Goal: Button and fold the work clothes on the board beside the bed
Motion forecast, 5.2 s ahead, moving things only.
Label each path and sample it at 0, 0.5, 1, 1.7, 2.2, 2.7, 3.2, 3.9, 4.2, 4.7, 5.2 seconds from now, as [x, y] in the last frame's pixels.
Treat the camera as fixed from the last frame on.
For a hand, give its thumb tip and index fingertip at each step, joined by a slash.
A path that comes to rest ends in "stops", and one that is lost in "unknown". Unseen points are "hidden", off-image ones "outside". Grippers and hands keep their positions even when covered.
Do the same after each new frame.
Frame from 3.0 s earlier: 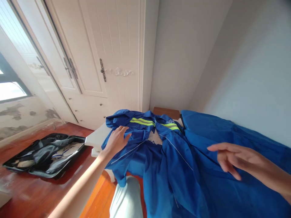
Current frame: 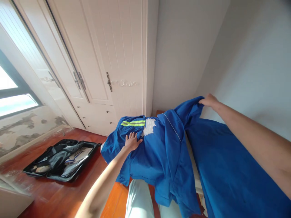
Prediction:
blue work shirt with reflective stripes and pale inner patch: [152, 148] [149, 152] [147, 155] [144, 153] [144, 152] [144, 152] [144, 155] [129, 129] [116, 118] [134, 156] [134, 153]
left hand: [142, 138]/[137, 133] [127, 161]/[122, 150] [117, 160]/[117, 157] [133, 159]/[137, 157] [134, 160]/[125, 148] [107, 172]/[107, 171] [92, 198]/[81, 190] [113, 157]/[115, 159] [105, 135]/[98, 124] [137, 164]/[123, 148] [135, 178]/[123, 166]
right hand: [197, 100]/[203, 98] [177, 163]/[180, 151] [182, 153]/[182, 157] [151, 172]/[146, 164] [161, 149]/[160, 140] [161, 137]/[160, 135] [160, 112]/[157, 109] [144, 43]/[139, 53] [142, 25]/[140, 26] [132, 125]/[134, 121] [124, 132]/[127, 125]

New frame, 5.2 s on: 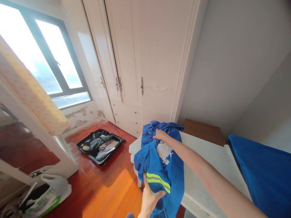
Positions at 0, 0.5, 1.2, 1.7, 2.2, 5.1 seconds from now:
blue work shirt with reflective stripes and pale inner patch: [160, 162] [152, 148] [148, 153] [150, 159] [148, 161] [149, 150]
left hand: [160, 191]/[148, 171] [145, 144]/[143, 144] [147, 165]/[132, 150] [142, 168]/[137, 164] [136, 167]/[137, 165] [180, 152]/[170, 138]
right hand: [151, 136]/[155, 130] [166, 99]/[167, 99] [160, 127]/[162, 125] [155, 135]/[161, 130] [160, 140]/[158, 137] outside

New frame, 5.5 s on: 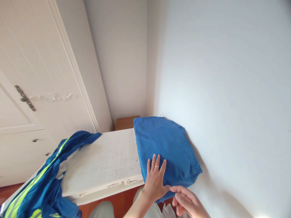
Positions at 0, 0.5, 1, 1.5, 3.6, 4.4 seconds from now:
blue work jacket with reflective stripe and flap pockets: [166, 151] [166, 156] [157, 158] [158, 160] [148, 159] [140, 166]
left hand: [170, 189]/[166, 160] [157, 162]/[158, 162] [126, 184]/[127, 183] [122, 197]/[123, 192] [86, 182]/[82, 184] [123, 150]/[121, 143]
right hand: [177, 193]/[170, 193] [200, 171]/[198, 166] [189, 155]/[185, 155] [181, 154]/[184, 156] [184, 181]/[182, 175] outside

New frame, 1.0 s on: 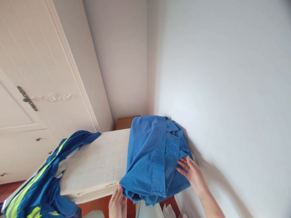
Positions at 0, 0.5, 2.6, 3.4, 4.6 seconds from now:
blue work jacket with reflective stripe and flap pockets: [156, 159] [156, 160] [147, 159] [137, 167] [137, 173]
left hand: [123, 184]/[124, 183] [120, 196]/[121, 192] [83, 182]/[80, 184] [119, 151]/[118, 143] outside/[106, 204]
right hand: [187, 156]/[184, 156] [179, 155]/[182, 157] [182, 183]/[181, 177] outside [166, 147]/[174, 140]

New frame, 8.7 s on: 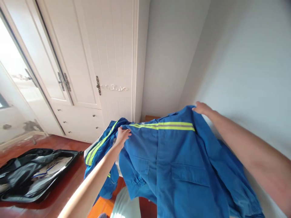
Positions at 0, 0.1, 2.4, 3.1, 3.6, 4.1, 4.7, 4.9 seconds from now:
blue work jacket with reflective stripe and flap pockets: [170, 160] [167, 165] [164, 166] stops
left hand: [131, 129]/[125, 126] [134, 137]/[128, 130] unknown
right hand: [192, 106]/[197, 106] [185, 123]/[186, 118] outside outside outside/[170, 212] outside/[163, 199] [176, 212]/[173, 202] [185, 207]/[183, 196]

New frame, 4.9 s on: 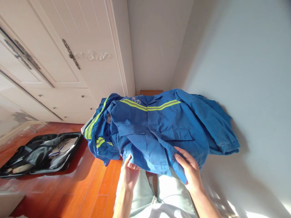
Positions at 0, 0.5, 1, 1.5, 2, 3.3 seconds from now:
left hand: [132, 156]/[131, 158] [116, 164]/[120, 163] [150, 162]/[146, 157] [153, 146]/[155, 146] [154, 144]/[157, 145] [145, 148]/[147, 145]
right hand: [175, 154]/[174, 148] [179, 153]/[175, 147] [175, 157]/[173, 151] [174, 162]/[172, 155] [159, 148]/[157, 143] [178, 146]/[176, 141]

